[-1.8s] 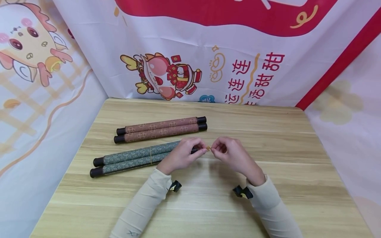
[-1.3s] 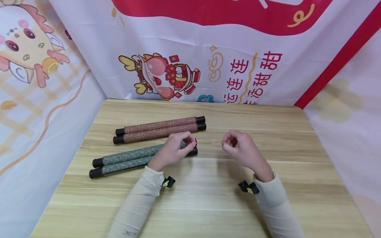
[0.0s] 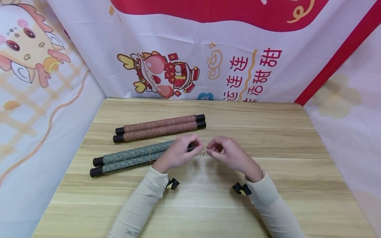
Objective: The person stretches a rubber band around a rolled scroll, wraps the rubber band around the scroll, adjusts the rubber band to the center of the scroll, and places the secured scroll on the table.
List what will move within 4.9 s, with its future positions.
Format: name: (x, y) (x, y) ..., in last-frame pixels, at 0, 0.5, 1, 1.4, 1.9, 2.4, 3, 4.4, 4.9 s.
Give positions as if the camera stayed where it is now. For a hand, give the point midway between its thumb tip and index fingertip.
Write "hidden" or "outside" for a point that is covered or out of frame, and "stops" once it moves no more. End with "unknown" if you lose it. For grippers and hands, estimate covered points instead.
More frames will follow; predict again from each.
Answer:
yellow rubber band: (203, 152) (207, 154) (204, 148) (204, 144) (208, 152) (208, 154) (201, 147) (214, 135) (216, 140)
left hand: (200, 148) (205, 155) (194, 148) (184, 143) (198, 152) (202, 151) (197, 142) (208, 161) (209, 156)
right hand: (204, 151) (204, 152) (211, 149) (220, 144) (209, 149) (208, 150) (200, 151) (207, 135) (207, 140)

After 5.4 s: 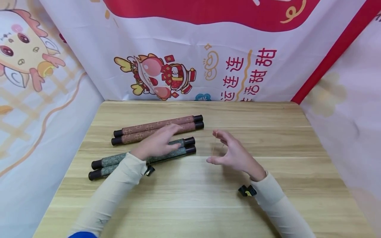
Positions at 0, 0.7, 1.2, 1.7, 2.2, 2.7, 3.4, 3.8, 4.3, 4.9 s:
brown patterned scroll: (157, 129) (157, 129) (158, 130) (160, 127) (157, 124) (156, 132) (156, 152) (161, 158) (163, 164) (166, 165)
left hand: (180, 136) (168, 128) (165, 133) (165, 130) (162, 127) (160, 136) (163, 154) (165, 162) (169, 167) (170, 168)
right hand: (207, 145) (206, 148) (207, 149) (208, 151) (208, 150) (209, 145) (209, 141) (205, 145) (200, 153) (204, 146)

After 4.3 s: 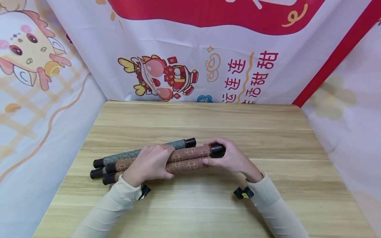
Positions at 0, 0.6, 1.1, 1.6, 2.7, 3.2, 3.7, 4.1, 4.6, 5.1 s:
brown patterned scroll: (165, 163) (168, 164) (168, 166) (170, 169) (172, 168) (169, 160) (155, 153) (158, 155) (165, 159) (159, 159)
yellow rubber band: (209, 153) (209, 150) (206, 152) (204, 153) (202, 146) (202, 142) (189, 126) (195, 136) (194, 142) (190, 145)
left hand: (170, 166) (171, 168) (173, 169) (175, 171) (203, 154) (198, 141) (185, 133) (190, 134) (198, 139) (186, 131)
right hand: (201, 153) (205, 146) (202, 155) (205, 155) (203, 145) (205, 157) (201, 163) (194, 174) (181, 176) (196, 174)

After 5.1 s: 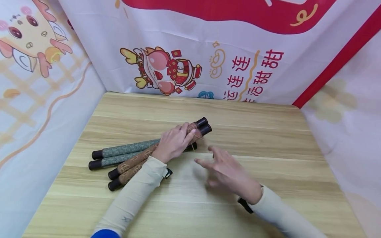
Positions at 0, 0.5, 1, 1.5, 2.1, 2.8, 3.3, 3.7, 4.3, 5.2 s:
brown patterned scroll: (160, 155) (159, 159) (165, 161) (168, 159) (169, 160) (169, 160) (171, 159) (176, 158) (178, 156) (179, 156)
yellow rubber band: (192, 141) (199, 139) (203, 148) (202, 145) (197, 153) (197, 153) (195, 153) (197, 153) hidden hidden
left hand: (189, 127) (189, 135) (198, 141) (203, 141) (202, 150) (205, 150) (203, 149) (202, 152) (209, 148) (204, 148)
right hand: (198, 170) (212, 159) (202, 158) (214, 138) (212, 139) (210, 138) (212, 137) (216, 134) (218, 134) (220, 134)

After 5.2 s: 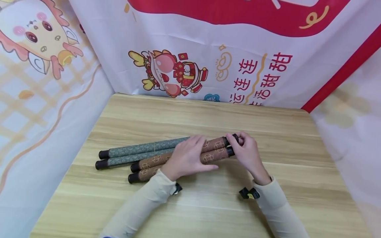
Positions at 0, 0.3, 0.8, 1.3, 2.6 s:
brown patterned scroll: (184, 158) (183, 158) (185, 157) (185, 158) (169, 135)
yellow rubber band: hidden hidden hidden (187, 156) (169, 135)
left hand: (209, 151) (214, 149) (183, 159) (190, 157) (171, 136)

